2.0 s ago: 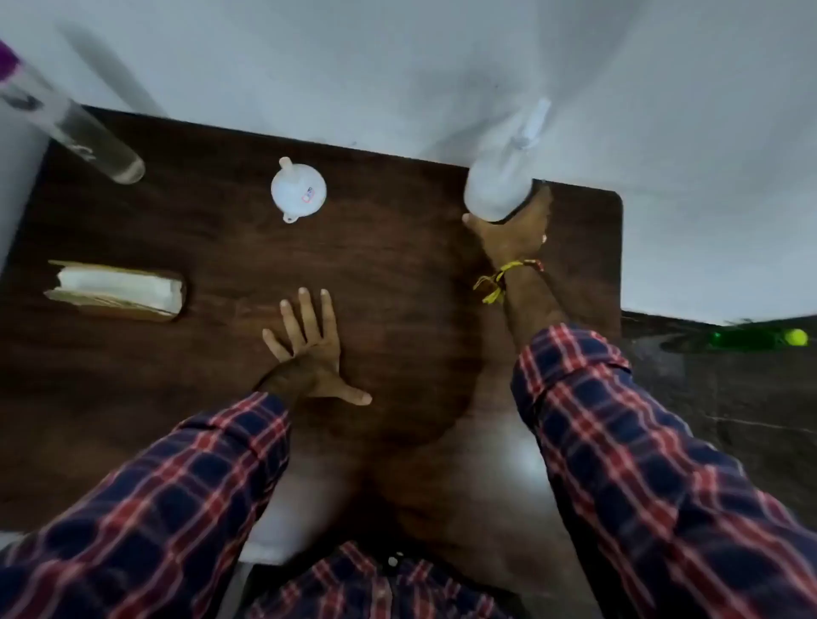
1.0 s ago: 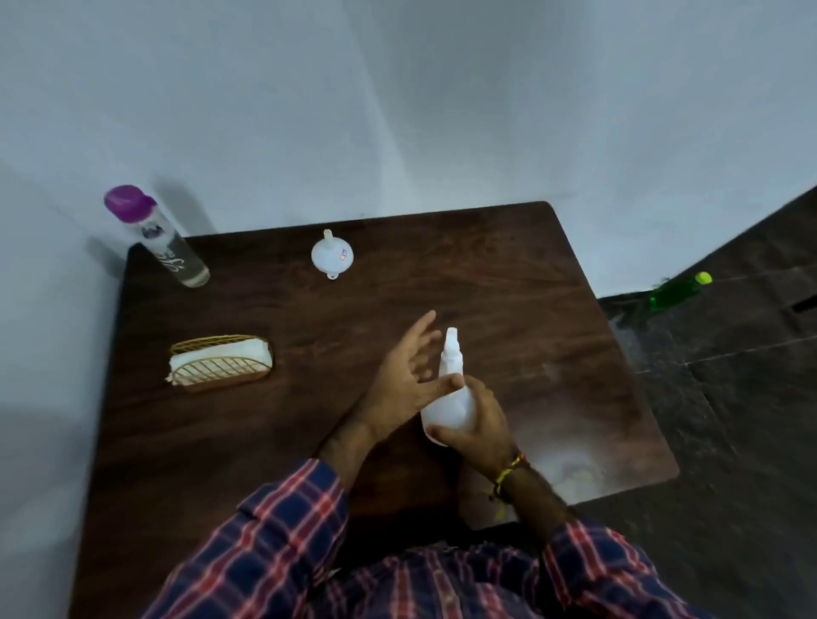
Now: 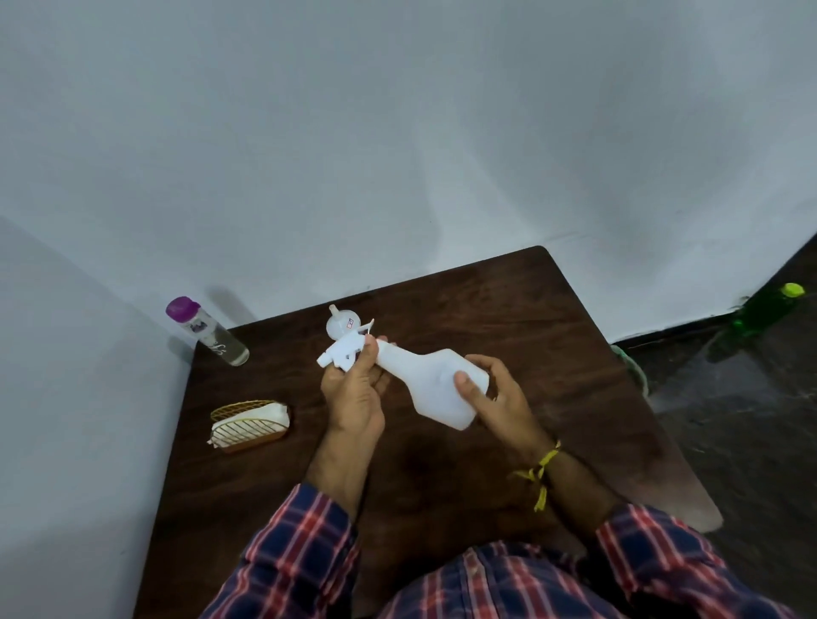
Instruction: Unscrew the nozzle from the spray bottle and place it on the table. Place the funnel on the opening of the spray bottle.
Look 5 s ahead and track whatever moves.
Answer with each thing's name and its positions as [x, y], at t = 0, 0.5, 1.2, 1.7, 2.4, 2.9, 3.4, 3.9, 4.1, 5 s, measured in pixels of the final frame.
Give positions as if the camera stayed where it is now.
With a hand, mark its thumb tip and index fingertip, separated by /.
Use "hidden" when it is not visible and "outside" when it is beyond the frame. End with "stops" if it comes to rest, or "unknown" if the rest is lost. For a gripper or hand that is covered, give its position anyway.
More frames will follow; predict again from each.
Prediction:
white plastic spray bottle body: [440, 383] [424, 387] [373, 416] [385, 416] [461, 421] [445, 400] [446, 399] [442, 402] [434, 399] [434, 399]
white trigger nozzle with tube: [346, 350] [334, 358] [295, 379] [294, 384] [191, 349] [261, 442] [249, 505] [276, 527] [280, 528] [276, 522]
left hand: [377, 342]/[370, 335] [363, 353]/[358, 347] [324, 368]/[323, 366] [319, 371]/[313, 369] [217, 330]/[207, 329] [282, 423]/[269, 436] [273, 493]/[278, 497] [300, 515]/[327, 513] [295, 515]/[344, 511] [265, 471]/[244, 471]
right hand: [453, 374]/[458, 361] [428, 400]/[447, 369] [387, 446]/[420, 382] [398, 452]/[415, 381] [462, 460]/[484, 394] [439, 439]/[468, 382] [436, 431]/[475, 385] [433, 436]/[478, 398] [433, 442]/[481, 424] [353, 437]/[351, 444]

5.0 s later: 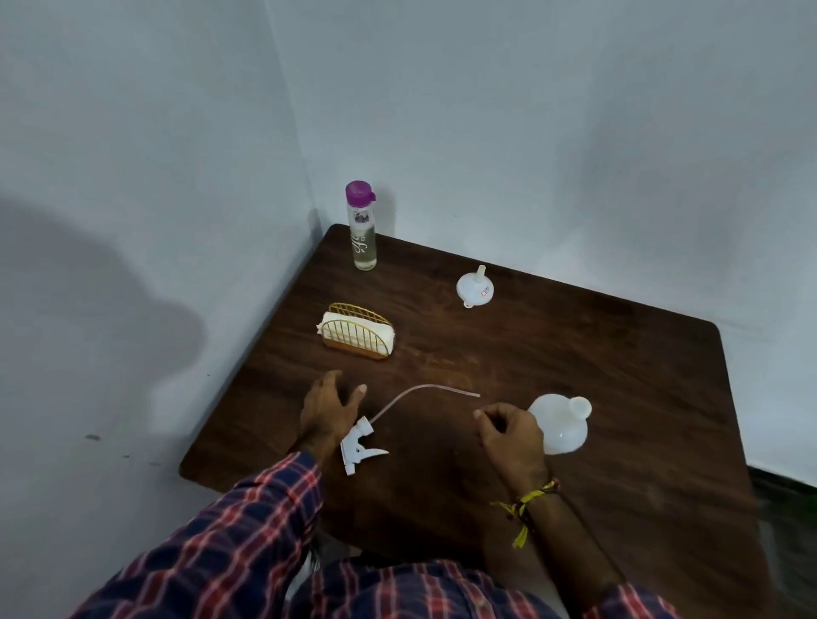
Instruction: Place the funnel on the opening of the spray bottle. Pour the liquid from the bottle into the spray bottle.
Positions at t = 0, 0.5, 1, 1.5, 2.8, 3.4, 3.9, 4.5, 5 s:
white plastic funnel: [475, 288] [475, 288] [470, 282] [489, 281] [588, 392] [594, 396] stops
clear printed liquid bottle: [363, 235] [363, 235] [363, 235] [363, 235] [363, 235] [363, 235] [363, 235] [361, 230] [391, 245]
purple bottle cap: [360, 194] [360, 194] [360, 194] [360, 194] [360, 194] [360, 194] [360, 194] [359, 194] [398, 211]
left hand: [363, 387]/[340, 374] [398, 384]/[341, 365] [401, 390]/[343, 364] [393, 384]/[344, 361] [578, 431]/[558, 398] [520, 409]/[508, 357] [344, 382]/[304, 353] [350, 400]/[306, 349] [338, 382]/[306, 348]
right hand: [476, 413]/[472, 418] [465, 317]/[480, 308] [453, 286]/[471, 273] [456, 292]/[492, 272] [599, 393]/[609, 386] [583, 357]/[617, 332] [434, 319]/[452, 294] [344, 237]/[376, 227] [372, 242]/[397, 230]

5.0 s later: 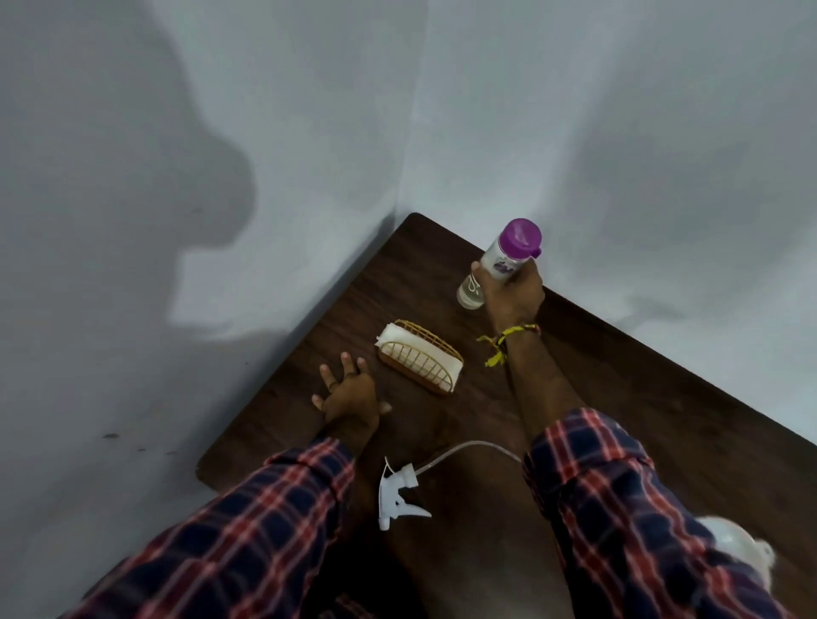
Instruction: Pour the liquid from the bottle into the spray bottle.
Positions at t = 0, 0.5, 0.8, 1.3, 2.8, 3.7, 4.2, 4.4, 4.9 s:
clear printed liquid bottle: [492, 271] [559, 472] [584, 556] [631, 611] [620, 609] [623, 613] outside outside outside
purple bottle cap: [521, 239] [660, 464] outside outside outside outside [595, 603] outside outside
left hand: [388, 409]/[359, 357] [652, 495]/[637, 386] [749, 608]/[725, 556] outside/[783, 596] outside/[724, 574] [637, 590]/[620, 526] [536, 562]/[536, 521] [555, 588]/[552, 507] outside/[765, 533]
right hand: [475, 265]/[505, 256] [552, 483]/[584, 438] [585, 557]/[624, 498] outside/[661, 587] [611, 610]/[647, 580] outside/[645, 588] outside outside outside

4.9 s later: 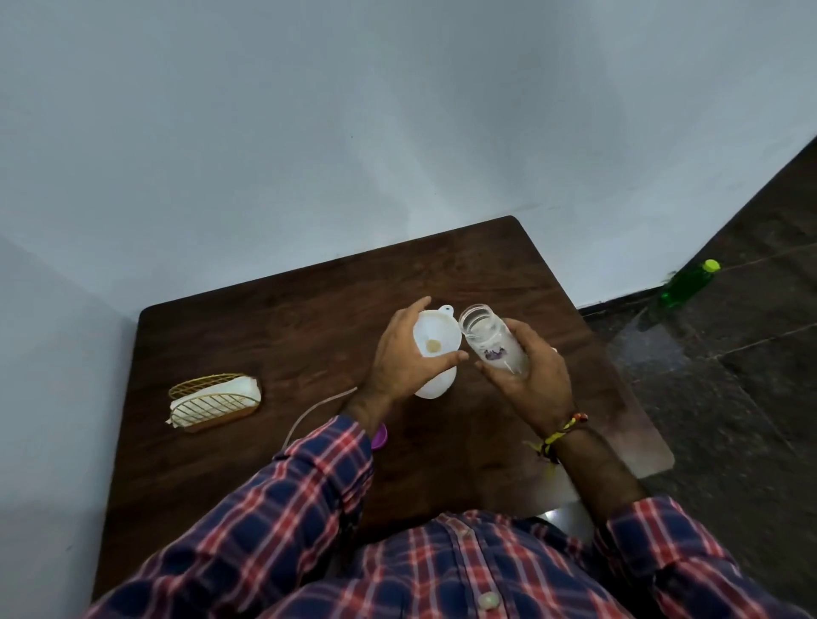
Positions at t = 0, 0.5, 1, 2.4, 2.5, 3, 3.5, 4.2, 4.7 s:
clear printed liquid bottle: [498, 350] [500, 338] [510, 334] [515, 322] stops
right hand: [475, 364]/[495, 325] [483, 356]/[490, 310] [487, 353]/[488, 307] [505, 346]/[486, 304] stops

